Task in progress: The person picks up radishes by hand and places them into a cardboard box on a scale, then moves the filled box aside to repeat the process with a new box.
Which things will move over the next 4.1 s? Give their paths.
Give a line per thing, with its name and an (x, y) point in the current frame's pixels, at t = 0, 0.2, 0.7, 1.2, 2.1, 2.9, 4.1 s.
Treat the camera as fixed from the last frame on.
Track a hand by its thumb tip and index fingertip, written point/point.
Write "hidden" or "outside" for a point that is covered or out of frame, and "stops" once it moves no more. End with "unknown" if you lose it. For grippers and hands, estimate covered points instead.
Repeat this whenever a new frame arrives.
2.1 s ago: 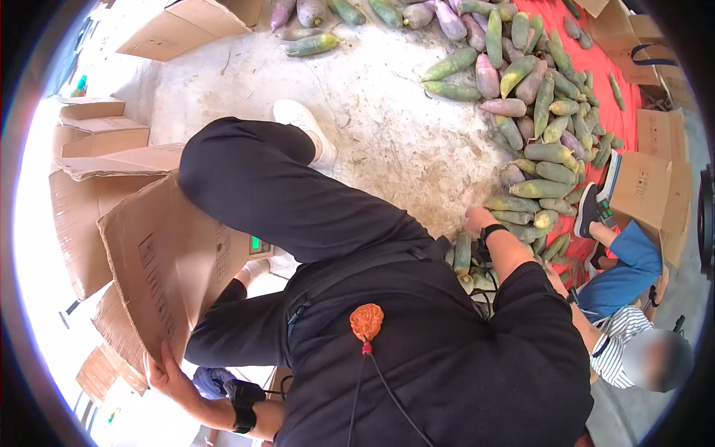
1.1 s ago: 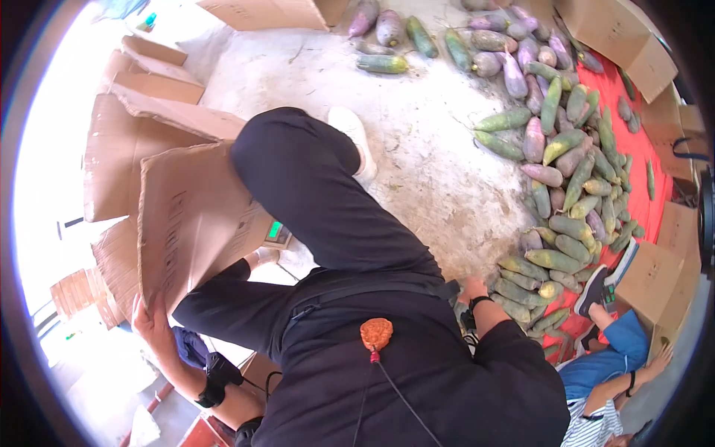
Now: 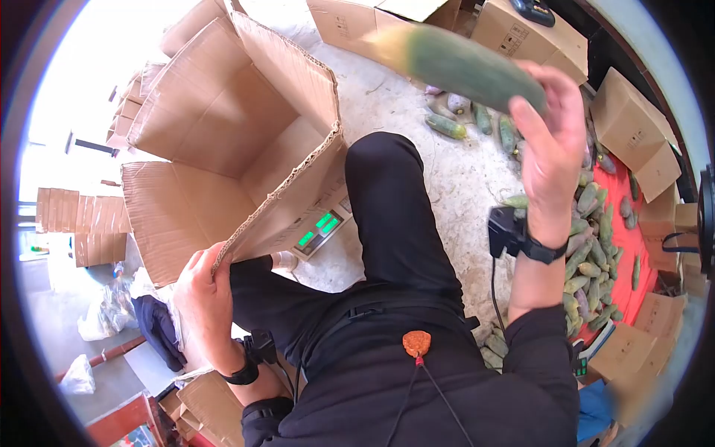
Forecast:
dark green radish with tan tip: (458, 65) (284, 84) (282, 113) (281, 132) stops
tapered green radish: (518, 221) (518, 221) (518, 221) (518, 221) (491, 238) hidden hidden
left hand: (226, 254)/(220, 245) (227, 256)/(222, 247) (220, 256)/(215, 252) (217, 250)/(213, 248) (209, 245)/(207, 240) (213, 243)/(211, 243) (219, 240)/(214, 233)
right hand: (517, 99)/(534, 69) (309, 93)/(321, 44) (411, 131)/(411, 122) (494, 242)/(496, 237) (502, 236)/(506, 225) (464, 263)/(461, 258) (484, 261)/(483, 262)

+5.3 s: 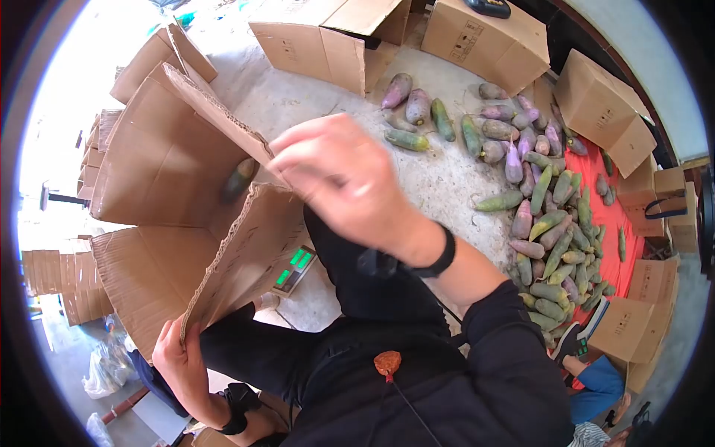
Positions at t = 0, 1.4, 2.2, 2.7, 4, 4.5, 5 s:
green radish with yellow end: (407, 140) (406, 149) (404, 121) (168, 208) hidden hidden hidden
left hand: (193, 327)/(187, 320) (187, 312)/(184, 305) (194, 325)/(188, 316) (199, 329)/(193, 320) (198, 324)/(191, 313) (203, 325)/(194, 316) (198, 323)/(188, 311)
right hand: (288, 176)/(289, 171) (412, 164)/(417, 170) (452, 129)/(446, 146) (151, 200)/(162, 198) (458, 340)/(459, 339) (446, 355)/(447, 354) (442, 362)/(444, 362)

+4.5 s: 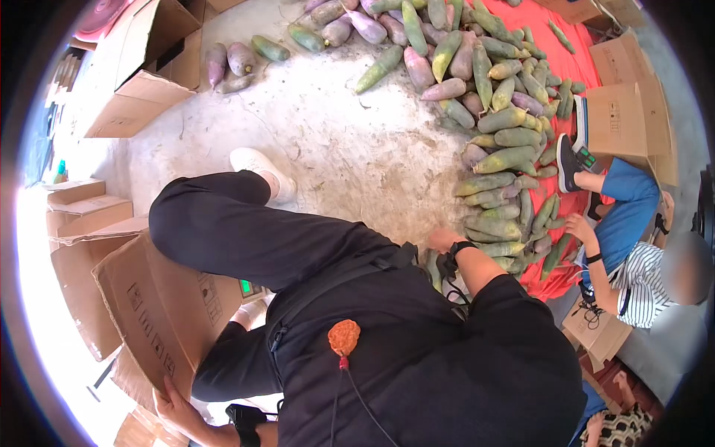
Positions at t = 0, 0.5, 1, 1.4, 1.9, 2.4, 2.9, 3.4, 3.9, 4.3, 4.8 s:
long green radish: hidden hidden hidden hidden (398, 201) (53, 214) hidden hidden hidden hidden hidden
right hand: (437, 250)/(437, 248) (441, 257)/(444, 256) (432, 264)/(430, 249) (437, 267)/(435, 258) (404, 201)/(404, 187) (57, 191)/(50, 156) (112, 332)/(105, 328) (280, 135)/(277, 127) (348, 113)/(348, 106) (345, 111)/(349, 100) (378, 85)/(377, 81)

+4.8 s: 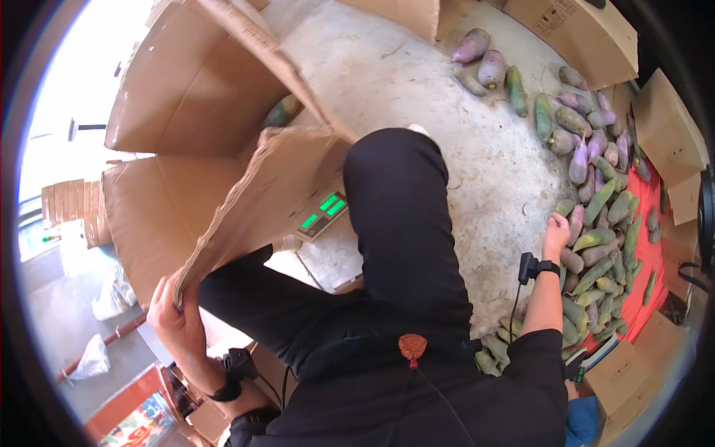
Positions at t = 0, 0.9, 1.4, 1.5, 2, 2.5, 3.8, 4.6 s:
green radish with thin root: (564, 209) outside hidden hidden hidden hidden hidden hidden
green radish with yellowish tip: hidden hidden hidden hidden (502, 264) (502, 264) (530, 126) hidden

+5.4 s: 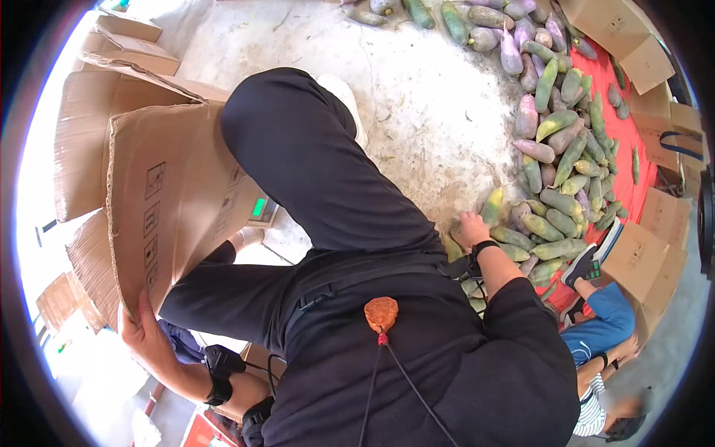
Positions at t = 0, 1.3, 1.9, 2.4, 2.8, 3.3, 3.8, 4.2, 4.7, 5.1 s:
pale purple radish: hidden (413, 64) (71, 258) hidden hidden hidden hidden hidden hidden hidden
yellow-green radish: (492, 206) hidden hidden hidden (491, 207) (474, 202) (451, 182) (429, 103) hidden hidden
right hand: (462, 232)/(464, 216) (417, 91)/(444, 52) unknown

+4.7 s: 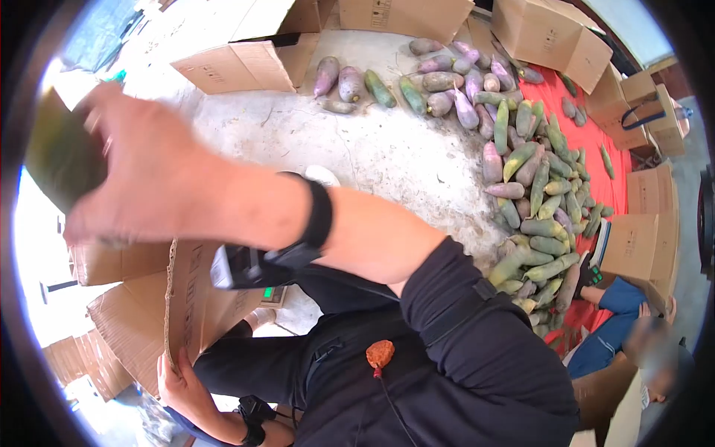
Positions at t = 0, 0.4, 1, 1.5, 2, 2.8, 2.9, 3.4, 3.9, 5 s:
pale green and yellow radish: hidden hidden (432, 241) (427, 233) (424, 194) (151, 266) hidden hidden hidden (164, 308)
long light green radish: hidden hidden (423, 268) (423, 268) (423, 268) (423, 268) (423, 268) (423, 268) (417, 258) (301, 57)
right hand: (86, 235)/(103, 131) (344, 139)/(341, 128) (441, 264)/(455, 255) (419, 254)/(436, 245) (423, 199)/(423, 201) (136, 234)/(112, 192) (190, 169)/(185, 132) (430, 246)/(439, 238) (412, 269)/(424, 272) (361, 43)/(368, 10)

